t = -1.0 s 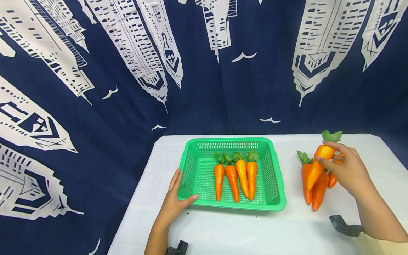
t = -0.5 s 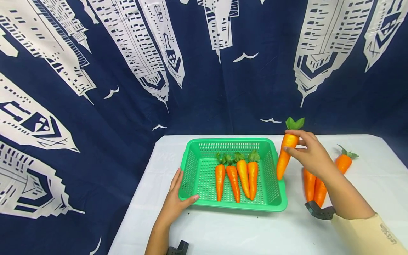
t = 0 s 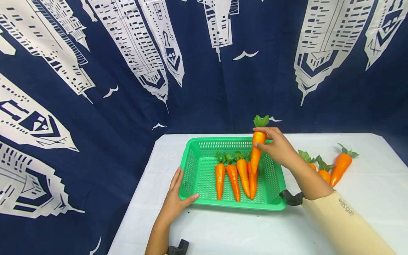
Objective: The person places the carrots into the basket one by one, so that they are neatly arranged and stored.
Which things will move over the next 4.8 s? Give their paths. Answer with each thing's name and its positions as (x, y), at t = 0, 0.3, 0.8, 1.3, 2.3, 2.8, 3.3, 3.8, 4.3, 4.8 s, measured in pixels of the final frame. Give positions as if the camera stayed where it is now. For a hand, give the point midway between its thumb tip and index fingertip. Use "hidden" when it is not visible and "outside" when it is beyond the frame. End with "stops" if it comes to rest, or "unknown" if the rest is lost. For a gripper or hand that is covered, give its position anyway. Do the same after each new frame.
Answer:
orange carrot with green leaves: (257, 150) (245, 154) (237, 164) (238, 175) stops
orange carrot with green leaves: (340, 168) (340, 168) (340, 168) (340, 168) (340, 168) (340, 168) (340, 168) (342, 169) (346, 172) (348, 170)
right hand: (258, 137) (246, 142) (239, 154) (239, 165) (259, 136) (290, 126) (328, 137) (348, 152) (350, 160) (356, 158)

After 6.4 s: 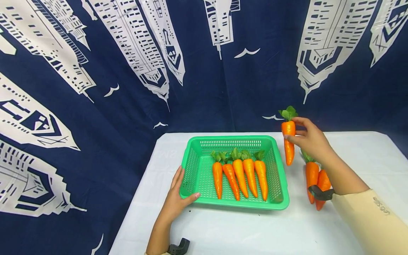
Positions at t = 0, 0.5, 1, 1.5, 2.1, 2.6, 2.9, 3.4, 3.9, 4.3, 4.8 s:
orange carrot with green leaves: (289, 141) (258, 149) (238, 157) (234, 163) (231, 175) (231, 180) stops
right hand: (292, 126) (259, 136) (239, 146) (235, 153) (232, 166) (231, 157) (234, 146) (258, 133) (297, 138) (323, 155) (330, 170)

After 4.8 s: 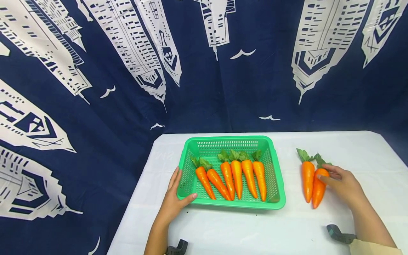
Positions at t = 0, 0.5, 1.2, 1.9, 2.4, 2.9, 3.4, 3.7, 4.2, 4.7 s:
orange carrot with green leaves: (319, 186) (323, 188) (318, 172) (288, 158) (259, 152) (235, 153) (224, 163) (222, 169) (222, 176) (223, 180)
right hand: (325, 169) (326, 172) (322, 154) (290, 139) (262, 135) (236, 139) (223, 151) (221, 159) (221, 167) (221, 170)

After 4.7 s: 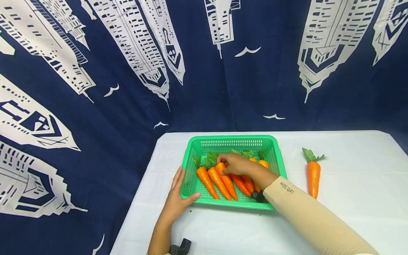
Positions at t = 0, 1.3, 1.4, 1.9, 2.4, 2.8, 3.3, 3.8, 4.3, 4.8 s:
orange carrot with green leaves: (314, 178) (314, 178) (314, 178) (314, 178) (314, 178) (314, 178) (315, 181) (313, 178) (308, 164) (292, 151)
right hand: (224, 170) (234, 143) (238, 141) (272, 136) (304, 142) (319, 154) (320, 164) (319, 162) (316, 145) (300, 133)

